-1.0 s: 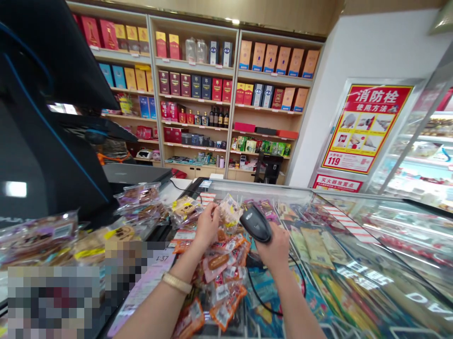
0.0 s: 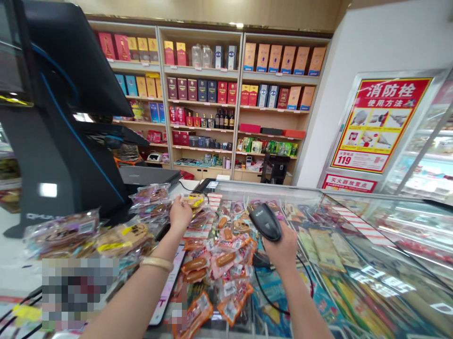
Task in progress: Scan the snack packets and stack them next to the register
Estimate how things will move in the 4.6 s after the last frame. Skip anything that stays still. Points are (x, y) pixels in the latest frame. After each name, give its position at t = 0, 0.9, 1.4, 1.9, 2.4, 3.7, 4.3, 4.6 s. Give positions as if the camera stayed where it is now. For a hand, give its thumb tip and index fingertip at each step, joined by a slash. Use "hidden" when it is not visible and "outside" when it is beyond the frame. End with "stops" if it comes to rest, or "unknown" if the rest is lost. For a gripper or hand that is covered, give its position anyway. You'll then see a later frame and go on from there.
black barcode scanner: (265, 221) (263, 221) (255, 226) (256, 224) (256, 224) (241, 248) (235, 255) (236, 254)
clear packet of brown snack: (239, 218) (241, 209) (232, 201) (200, 200) (193, 206) stops
orange sausage packet: (195, 315) (195, 315) (195, 315) (195, 315) (195, 315) (182, 250) (181, 249) (188, 244)
left hand: (189, 204)/(183, 195) (236, 222)/(240, 201) (220, 208)/(231, 188) (202, 206)/(193, 200) (205, 244)/(207, 234) (185, 252)/(185, 246) (180, 252)/(184, 243) (178, 256)/(178, 232)
right hand: (266, 231)/(269, 229) (263, 229)/(267, 226) (259, 236)/(259, 229) (258, 234)/(261, 230) (258, 234)/(262, 232) (243, 255)/(243, 245) (230, 272)/(236, 249) (233, 267)/(237, 249)

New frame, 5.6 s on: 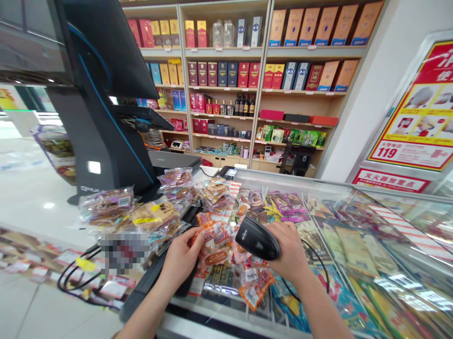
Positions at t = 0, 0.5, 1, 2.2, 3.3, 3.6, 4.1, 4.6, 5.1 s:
black barcode scanner: (258, 239) (255, 241) (257, 235) (265, 229) (263, 231) (263, 231) (261, 233) stops
pink sausage packet: hidden hidden hidden (228, 231) (219, 214) (218, 214) hidden hidden hidden
red and white snack packet: hidden hidden hidden hidden hidden (228, 239) (218, 226) (225, 220) (218, 216)
left hand: (208, 233)/(212, 234) (206, 227)/(208, 228) (209, 218)/(210, 223) (227, 230)/(234, 224) (211, 222)/(220, 212) (224, 248)/(233, 238) (212, 226)/(222, 219) (214, 221)/(222, 214) (209, 220)/(217, 214)
right hand: (259, 249)/(258, 236) (253, 255)/(256, 235) (261, 244)/(261, 236) (269, 239)/(270, 233) (267, 242)/(268, 235) (264, 242)/(267, 235) (260, 245)/(264, 235) (259, 246)/(261, 236) (256, 246)/(265, 238)

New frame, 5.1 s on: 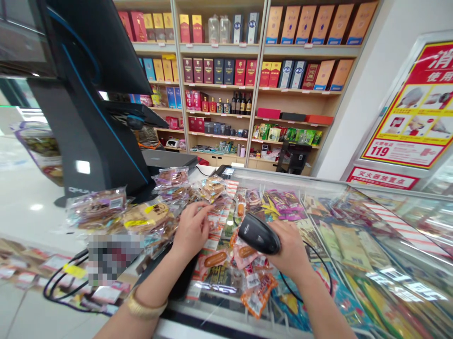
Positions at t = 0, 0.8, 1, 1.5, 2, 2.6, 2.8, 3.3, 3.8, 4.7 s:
black barcode scanner: (259, 234) (258, 236) (257, 238) (257, 237) (267, 228) (270, 225) (273, 225) (268, 235) (275, 235) (277, 233)
orange sausage packet: (215, 259) (211, 239) stops
pink sausage packet: hidden (217, 216) (220, 218) (219, 216) (202, 213) (199, 219) stops
red and white snack packet: hidden hidden hidden hidden hidden (239, 232) (232, 219) (229, 216) (212, 201) (198, 207)
pink sausage packet: (246, 252) (246, 252) (246, 252) (246, 252) (246, 252) (246, 252) (246, 252) (246, 252) (246, 252) (247, 240)
left hand: (206, 220)/(214, 214) (218, 221)/(221, 216) (220, 225)/(223, 213) (215, 221)/(223, 209) (208, 217)/(208, 203) (239, 237)/(253, 232) (228, 223)/(238, 217) (220, 222)/(231, 215) (206, 210)/(211, 198) (239, 243)/(254, 236)
right hand: (255, 247)/(263, 238) (257, 244)/(261, 237) (260, 245)/(260, 238) (259, 245)/(260, 238) (266, 238)/(269, 230) (274, 233)/(274, 229) (275, 232)/(277, 230) (271, 241)/(272, 235) (277, 241)/(276, 233) (282, 239)/(280, 230)

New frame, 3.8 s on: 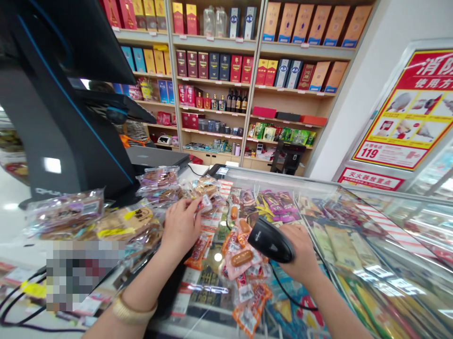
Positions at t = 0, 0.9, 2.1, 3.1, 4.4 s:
red and white snack packet: (203, 204) (187, 212) hidden hidden hidden
pink sausage packet: (241, 258) (240, 248) (191, 205) (179, 207) (179, 207)
red and white snack packet: hidden (241, 277) (241, 277) (238, 268) (194, 206)
left hand: (197, 214)/(202, 201) (231, 250)/(248, 242) (196, 210)/(198, 198) (237, 273)/(246, 266) (200, 211)/(201, 197)

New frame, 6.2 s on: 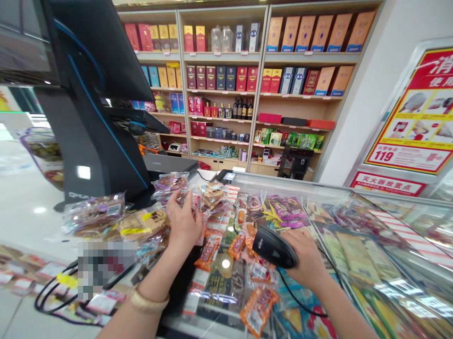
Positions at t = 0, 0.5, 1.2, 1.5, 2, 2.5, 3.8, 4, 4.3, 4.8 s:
black barcode scanner: (274, 248) (276, 246) (275, 246) (274, 246) (275, 245) (278, 238) (275, 238) (274, 240) (278, 237) (286, 231)
red and white snack packet: (195, 204) (197, 216) (190, 244) stops
orange sausage packet: (237, 246) (237, 246) (236, 237) (231, 228) (232, 224) (224, 216) hidden hidden hidden hidden
orange snack packet with red label: hidden hidden hidden hidden hidden hidden (231, 214) (234, 218) (223, 213) (220, 222)
left hand: (196, 208)/(194, 192) (209, 214)/(212, 200) (227, 251)/(239, 241) (222, 237)/(234, 229) (221, 232)/(231, 223) (226, 230)/(234, 221) (225, 216)/(231, 213) (226, 218)/(232, 217) (221, 216)/(221, 215) (250, 247)/(262, 234)
right hand: (281, 252)/(277, 247) (282, 252)/(276, 242) (282, 252)/(277, 244) (281, 251)/(276, 243) (282, 251)/(276, 243) (283, 245)/(281, 237) (282, 245)/(280, 239) (281, 248)/(279, 241) (285, 246)/(281, 238) (288, 239)/(290, 234)

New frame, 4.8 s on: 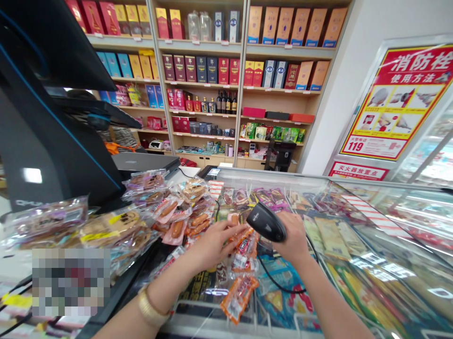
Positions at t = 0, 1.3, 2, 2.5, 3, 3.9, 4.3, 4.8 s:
black barcode scanner: (266, 222) (259, 230) (261, 225) (260, 227) (261, 227) (258, 232) (259, 230) (261, 227)
orange sausage packet: (239, 236) (204, 210) (202, 218) stops
orange sausage packet: (234, 219) (234, 219) (234, 219) (234, 219) (235, 217) (211, 208) (179, 201) (179, 204)
left hand: (232, 241)/(244, 227) (206, 216)/(213, 210) (223, 240)/(237, 230) (222, 242)/(230, 238) (219, 238)/(235, 223) (211, 214)/(208, 194) (189, 210)/(190, 190) (233, 250)/(242, 226)
right hand: (268, 229)/(269, 224) (266, 238)/(262, 230) (266, 233)/(266, 227) (266, 234)/(265, 229) (265, 234)/(264, 228) (259, 238)/(261, 235) (263, 236)/(263, 230) (263, 232)/(265, 228)

